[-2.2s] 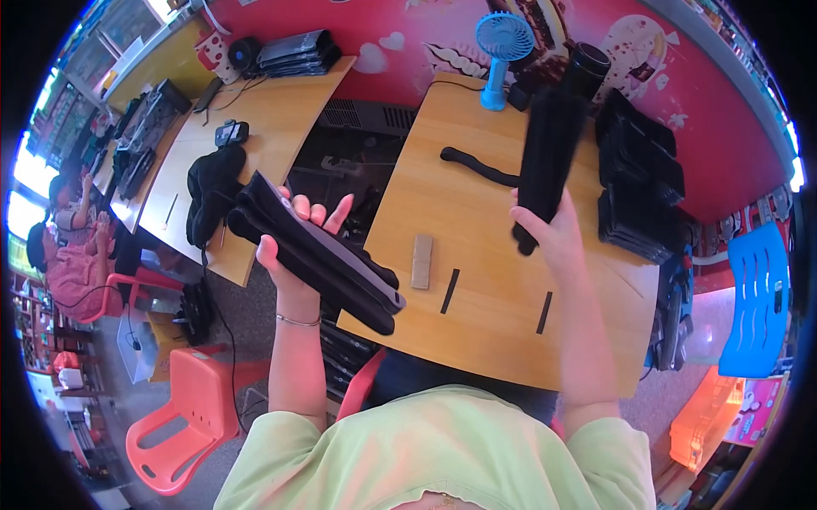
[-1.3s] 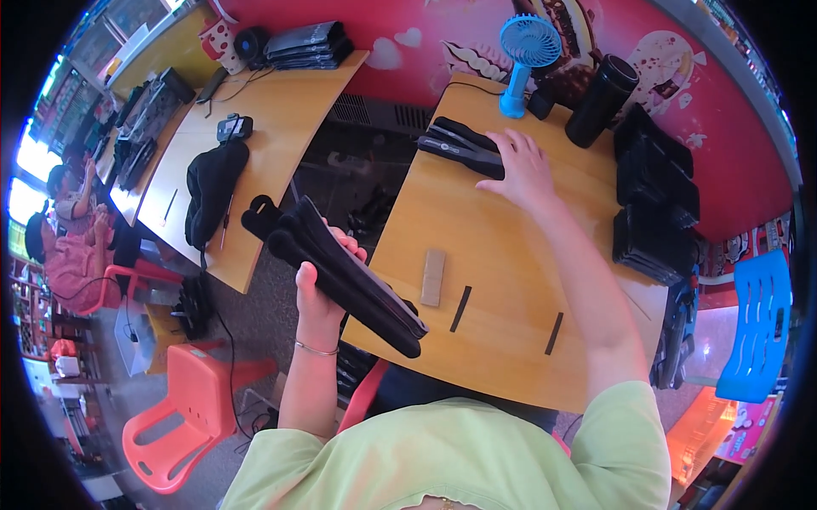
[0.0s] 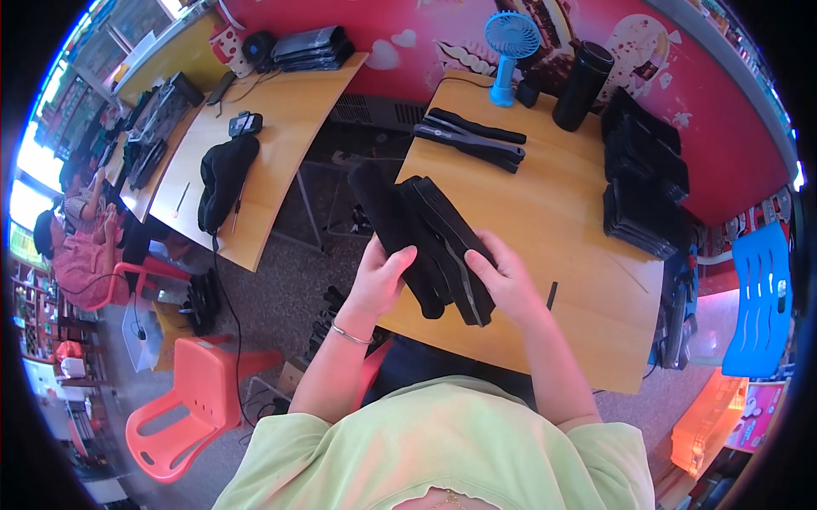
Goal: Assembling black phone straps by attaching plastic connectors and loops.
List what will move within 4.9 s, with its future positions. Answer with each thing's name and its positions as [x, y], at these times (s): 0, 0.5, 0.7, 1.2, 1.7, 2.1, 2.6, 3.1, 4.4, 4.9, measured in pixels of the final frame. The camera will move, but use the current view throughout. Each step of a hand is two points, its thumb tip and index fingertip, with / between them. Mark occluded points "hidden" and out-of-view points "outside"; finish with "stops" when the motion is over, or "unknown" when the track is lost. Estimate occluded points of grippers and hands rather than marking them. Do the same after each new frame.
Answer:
bundle of black straps with white logos: [398, 240] [390, 233] [401, 236] [369, 242] [405, 241] [407, 230] [409, 224] [412, 210] [431, 220] [431, 218]
thick bundle of black and grey straps: [453, 249] [445, 235] [456, 238] [547, 217] [469, 211] [466, 233] [470, 233] [486, 203] [494, 218] [495, 207]
left hand: [416, 244]/[417, 215] [432, 235]/[422, 212] [443, 244]/[430, 222] [387, 225]/[378, 203] [437, 244]/[419, 220] [441, 242]/[434, 225] [433, 224]/[430, 210] [412, 194]/[419, 187] [457, 202]/[451, 193] [432, 176]/[436, 173]
right hand: [468, 250]/[465, 231] [457, 263]/[466, 232] [452, 268]/[468, 227] [559, 204]/[546, 196] [461, 245]/[472, 213] [440, 279]/[462, 223] [444, 259]/[454, 224] [448, 222]/[462, 201] [459, 241]/[487, 209] [462, 230]/[485, 198]

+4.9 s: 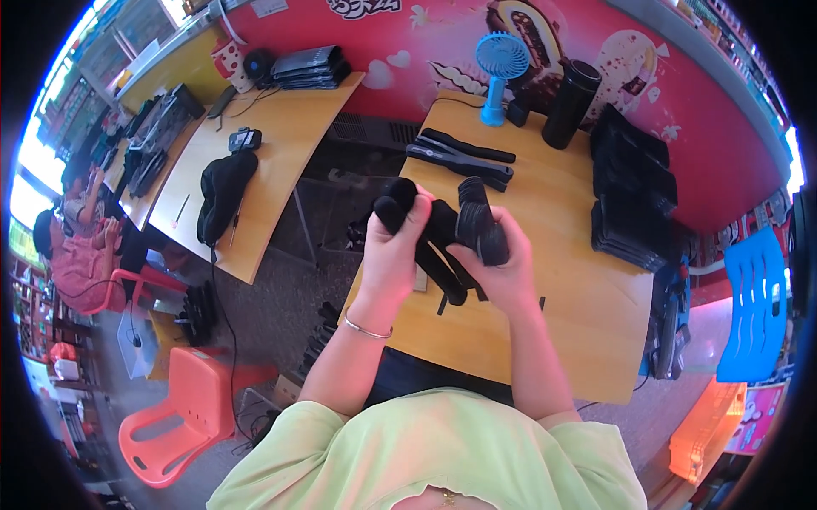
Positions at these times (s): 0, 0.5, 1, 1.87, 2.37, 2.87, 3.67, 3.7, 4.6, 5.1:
bundle of black straps with white logos: [419, 236] [424, 246] [415, 255] [398, 216] [474, 275] [355, 213] [343, 207] [331, 210] [425, 238] [466, 237]
thick bundle of black and grey straps: [480, 224] [570, 219] [540, 237] [596, 265] [585, 218] [612, 233] [533, 225] [537, 218] [464, 134] [467, 132]
left hand: [420, 196]/[424, 193] [407, 196]/[414, 195] [416, 209]/[416, 204] [330, 157]/[340, 156] [515, 284]/[507, 234] [385, 224]/[372, 206] [368, 205]/[369, 192] [364, 211]/[364, 197] [464, 266]/[480, 234] [492, 268]/[507, 235]
right hand: [448, 247]/[470, 216] [525, 212]/[541, 200] [496, 248]/[523, 212] [586, 250]/[618, 244] [544, 212]/[566, 188] [578, 227]/[583, 224] [503, 242]/[518, 194] [509, 234]/[523, 188] [449, 147]/[456, 112] [633, 261]/[634, 244]

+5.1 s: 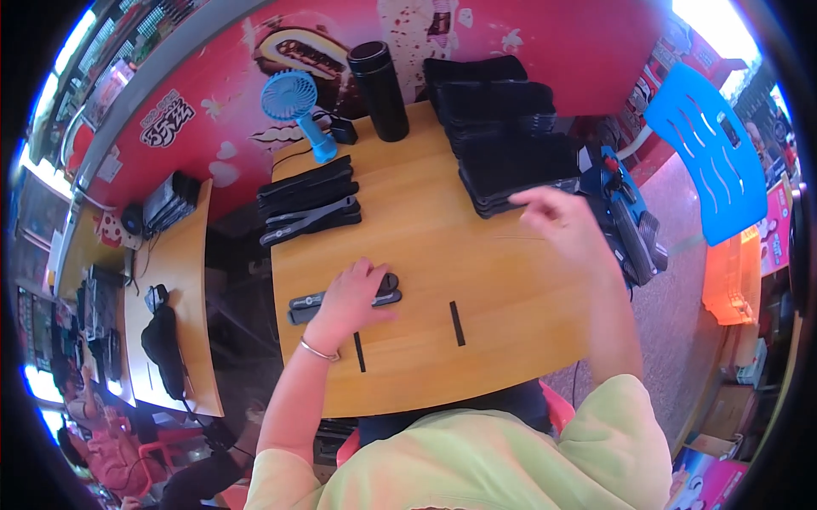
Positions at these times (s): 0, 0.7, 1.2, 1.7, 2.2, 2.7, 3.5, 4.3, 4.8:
left hand: [393, 304]/[389, 264] [488, 212]/[466, 140] [490, 211]/[459, 140] [493, 206]/[458, 142] [482, 193]/[465, 160] [481, 196]/[457, 149] [483, 197]/[461, 147] [482, 195]/[461, 143] [485, 195]/[466, 149]
right hand: [528, 217]/[519, 197] [559, 150]/[569, 133] [502, 195]/[490, 174] [506, 186]/[492, 172] [505, 185]/[493, 170] [509, 188]/[495, 173] [508, 188]/[494, 174] [507, 193]/[495, 172] [566, 171]/[544, 143]

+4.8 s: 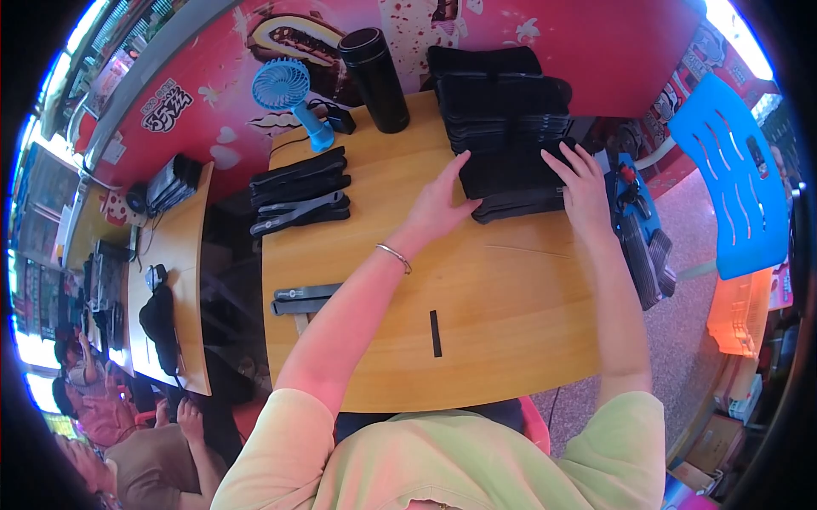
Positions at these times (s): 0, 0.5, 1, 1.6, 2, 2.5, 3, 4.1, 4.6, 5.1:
left hand: [481, 199]/[465, 147] [481, 200]/[471, 151] [482, 201]/[471, 152] [491, 211]/[471, 155] [491, 198]/[470, 154] [491, 204]/[471, 150] [483, 173]/[475, 138] [476, 159]/[468, 137] [470, 153]/[463, 134] [493, 207]/[461, 129]
right hand: [574, 180]/[552, 148] [578, 180]/[552, 148] [577, 181]/[551, 147] [575, 184]/[555, 149] [570, 192]/[556, 153] [583, 163]/[577, 145] [583, 157]/[586, 138] stops

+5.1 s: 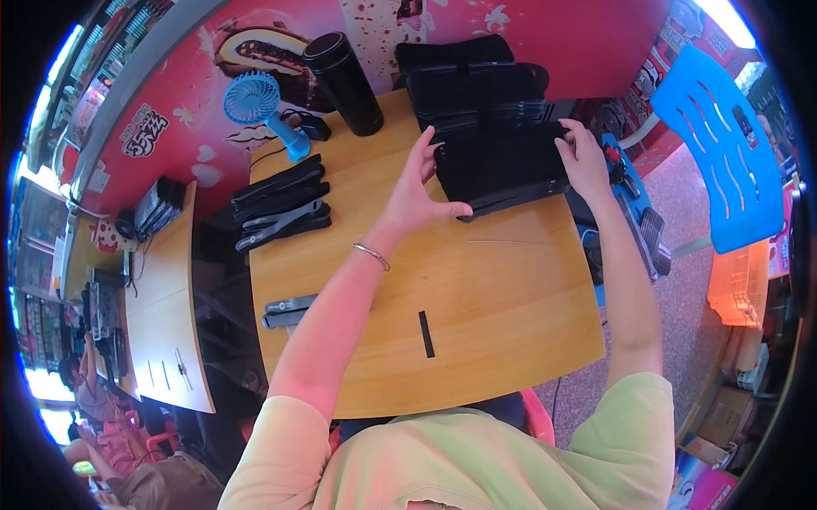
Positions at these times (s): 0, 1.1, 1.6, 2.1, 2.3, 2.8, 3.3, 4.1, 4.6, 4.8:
left hand: [472, 203]/[433, 126] [467, 201]/[429, 134] [465, 202]/[445, 143] [469, 199]/[455, 152] [467, 197]/[455, 152] [469, 200]/[455, 153] [468, 197]/[457, 152] [501, 193]/[495, 151] unknown
right hand: [561, 137]/[568, 119] [497, 182]/[465, 162] [502, 183]/[466, 167] [492, 197]/[476, 161] [530, 170]/[522, 143] [565, 150]/[567, 134] [564, 153]/[566, 139] [565, 151]/[570, 140] [565, 141]/[569, 139] [567, 136]/[572, 138]

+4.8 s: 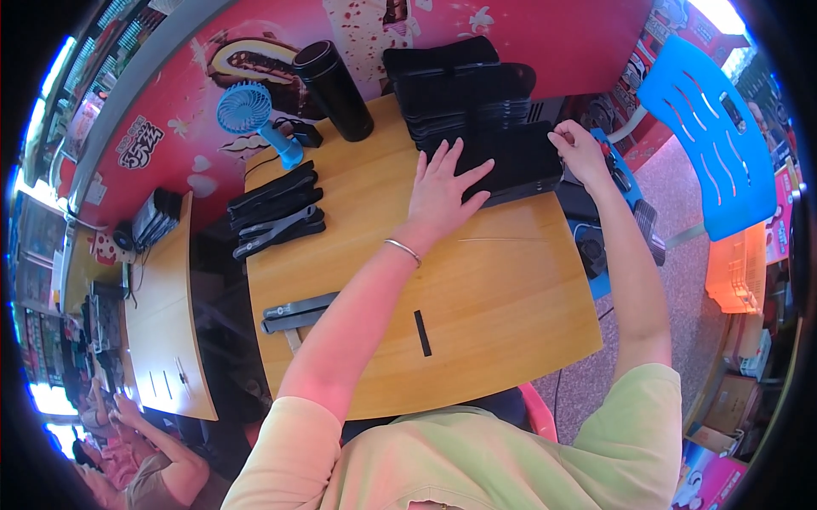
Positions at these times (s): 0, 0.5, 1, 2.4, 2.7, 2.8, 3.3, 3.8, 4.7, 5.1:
stack of flat black fabric panels: [498, 163] [493, 165] [509, 172] [499, 181] stops
right hand: [554, 132]/[559, 134] [553, 135]/[557, 123] [541, 149]/[538, 126] [520, 367]/[512, 350] [499, 361]/[498, 360] [499, 365]/[498, 364] [532, 476]/[539, 463] [559, 487]/[564, 474] [541, 509]/[545, 497] [546, 502]/[538, 491]

